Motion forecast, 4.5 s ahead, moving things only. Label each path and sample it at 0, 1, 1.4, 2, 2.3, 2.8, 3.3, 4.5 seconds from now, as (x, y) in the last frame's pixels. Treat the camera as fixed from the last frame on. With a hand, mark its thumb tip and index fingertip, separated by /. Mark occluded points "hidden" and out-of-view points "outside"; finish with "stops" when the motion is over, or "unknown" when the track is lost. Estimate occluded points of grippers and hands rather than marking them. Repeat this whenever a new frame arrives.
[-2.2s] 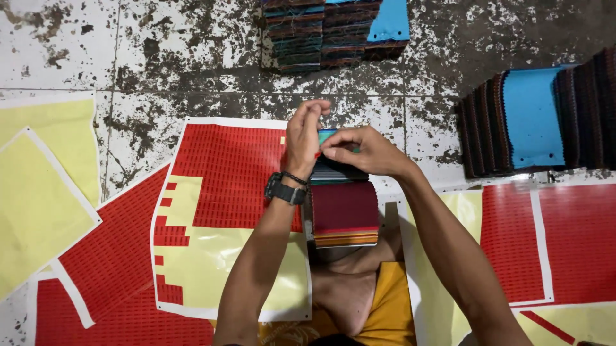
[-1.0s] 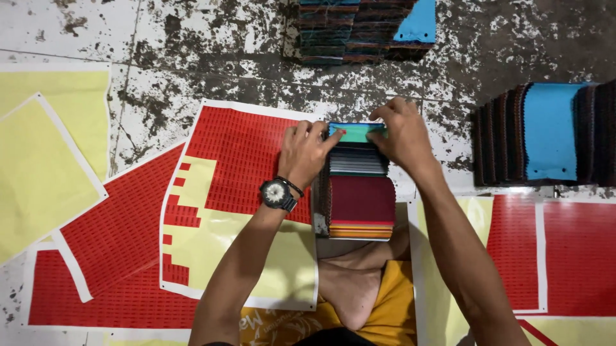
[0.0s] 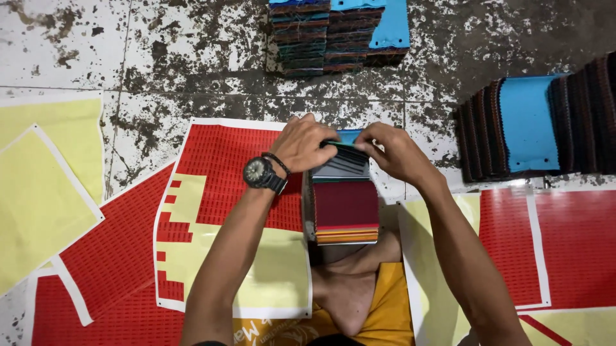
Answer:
multicolored fabric swatch bundle with blue cover: (344, 190) (341, 183) (338, 177) (355, 192) (352, 198) (345, 199) (336, 171) (343, 159)
left hand: (330, 147)/(325, 151) (314, 166)/(326, 119) (326, 139)/(323, 117) (324, 193)/(349, 185) (312, 187)/(343, 179) (329, 188)/(338, 172) (313, 148)/(318, 111) (347, 152)/(316, 113)
right hand: (361, 148)/(360, 144) (350, 129)/(351, 125) (375, 196)/(386, 173) (355, 213)/(374, 206) (363, 215)/(365, 224) (366, 224)/(355, 219) (389, 136)/(357, 126) (348, 157)/(350, 143)

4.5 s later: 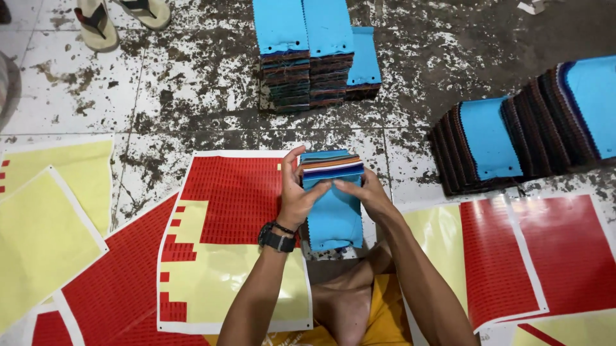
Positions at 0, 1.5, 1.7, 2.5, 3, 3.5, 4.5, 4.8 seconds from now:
multicolored fabric swatch bundle with blue cover: (332, 187) outside outside outside outside hidden hidden hidden
stack of fabric swatches with blue cover: (336, 163) (336, 163) (336, 163) (336, 163) (336, 163) (315, 183) (349, 183) (349, 183)
half-used red and yellow sticker sheet: (462, 264) hidden hidden hidden hidden hidden (516, 270) (503, 255)
left hand: (336, 181)/(306, 147) (356, 14)/(342, 25) (347, 5)/(338, 25) (342, 24)/(328, 49) (305, 81)/(301, 79) (299, 163)/(287, 150) (432, 244)/(411, 208) (397, 201)/(394, 171)
right hand: (338, 186)/(339, 173) outside outside outside outside (328, 180)/(341, 168) (475, 286)/(478, 274) (467, 299)/(482, 284)

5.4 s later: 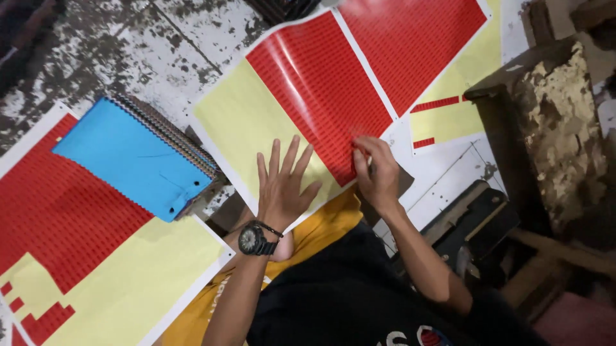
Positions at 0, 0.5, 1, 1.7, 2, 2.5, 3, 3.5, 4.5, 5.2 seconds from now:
small red sticker: hidden hidden hidden hidden hidden hidden hidden hidden (307, 177) (295, 174)
left hand: (318, 184)/(313, 146) (319, 190)/(321, 178) (327, 194)/(331, 188) (330, 185)/(328, 182) (329, 186)/(328, 170) (328, 188)/(324, 165) (326, 187)/(314, 163) (331, 192)/(310, 163) (312, 188)/(298, 165) (305, 182)/(283, 162)
right hand: (355, 151)/(353, 139) (332, 188)/(342, 179) (333, 188)/(342, 185) (333, 184)/(342, 173) (337, 183)/(343, 177) (338, 184)/(343, 182) (332, 181)/(339, 169) (332, 197)/(333, 187) (328, 181)/(330, 180) (316, 179)/(329, 166)

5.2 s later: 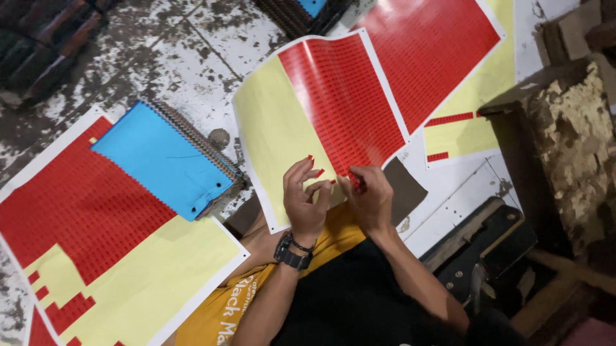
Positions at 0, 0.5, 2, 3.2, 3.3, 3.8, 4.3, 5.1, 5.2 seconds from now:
stack of fabric swatches with blue cover: (166, 160) (166, 160) (166, 160) (166, 160) (166, 160) (166, 160) (166, 160) (172, 181) (170, 182)
small red sticker: (332, 182) (326, 176) (319, 169) (290, 180) (251, 196) (164, 196) (80, 197) (95, 173) (94, 173)
small red sticker: (320, 172) (313, 166) (308, 161) (279, 169) (243, 181) hidden hidden hidden hidden
small red sticker: (310, 158) (299, 155) (295, 152) (268, 162) (238, 177) hidden hidden hidden hidden
small red sticker: hidden hidden (301, 208) (271, 227) hidden hidden hidden hidden hidden
left hand: (328, 180)/(309, 160) (303, 172)/(297, 154) (280, 167)/(286, 151) (243, 182)/(263, 168) (216, 202)/(246, 187) (108, 285)/(145, 270) (78, 226)/(62, 216) (93, 178)/(74, 175) (92, 179)/(64, 174)
right hand: (339, 178)/(352, 167) (338, 188)/(346, 184) (333, 177)/(340, 172) (301, 183)/(305, 173) (272, 186)/(270, 177) (165, 261)/(160, 260) (90, 194)/(93, 192) (110, 161)/(93, 150) (109, 164)/(87, 158)

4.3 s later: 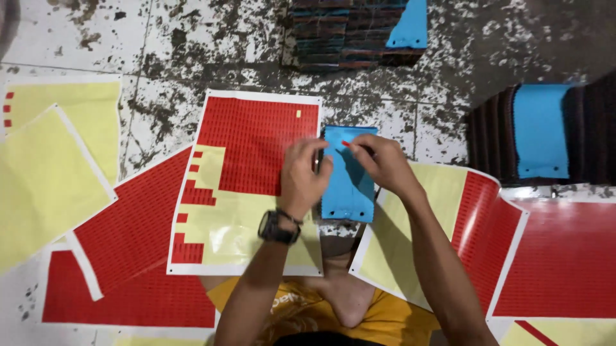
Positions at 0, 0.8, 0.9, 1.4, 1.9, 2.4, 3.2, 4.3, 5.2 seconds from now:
small red sticker: (346, 144) (334, 133) (334, 133) (335, 132) hidden hidden hidden hidden hidden
small red sticker: hidden hidden hidden hidden (322, 125) (332, 136) (337, 132) hidden hidden
left hand: (330, 158)/(328, 145) (331, 134)/(322, 123) (331, 135)/(319, 118) (311, 137)/(313, 118) (309, 138)/(316, 122) (321, 142)/(331, 127) (334, 132)/(331, 120) (315, 130)/(322, 114) (314, 131)/(326, 128)
right hand: (354, 149)/(353, 148) (349, 135)/(349, 121) (346, 135)/(343, 123) (346, 132)/(345, 127) (345, 132)/(349, 136) (343, 142)/(340, 137) (344, 137)/(343, 136) (344, 138)/(343, 134) (351, 131)/(349, 130)

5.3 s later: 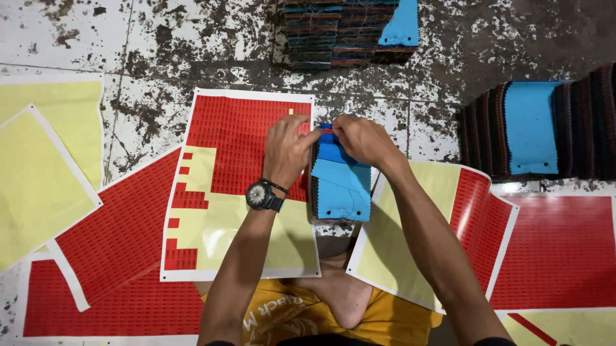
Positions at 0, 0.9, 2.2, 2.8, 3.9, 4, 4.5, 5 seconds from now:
small red sticker: hidden hidden hidden hidden (322, 158) (323, 153) (330, 134) (327, 133)
left hand: (303, 132)/(319, 130) (294, 140)/(306, 126) (299, 139)/(311, 131) (309, 141)/(326, 132) (321, 120)/(321, 115) (309, 116)/(311, 111) (311, 143)/(322, 135) (312, 141)/(319, 132)
right hand: (340, 135)/(337, 134) (338, 133)/(339, 127) (337, 139)/(333, 139) (345, 134)/(342, 122) (332, 159)/(327, 159) (333, 157)/(330, 156) (341, 138)/(339, 137) (341, 133)/(343, 131)

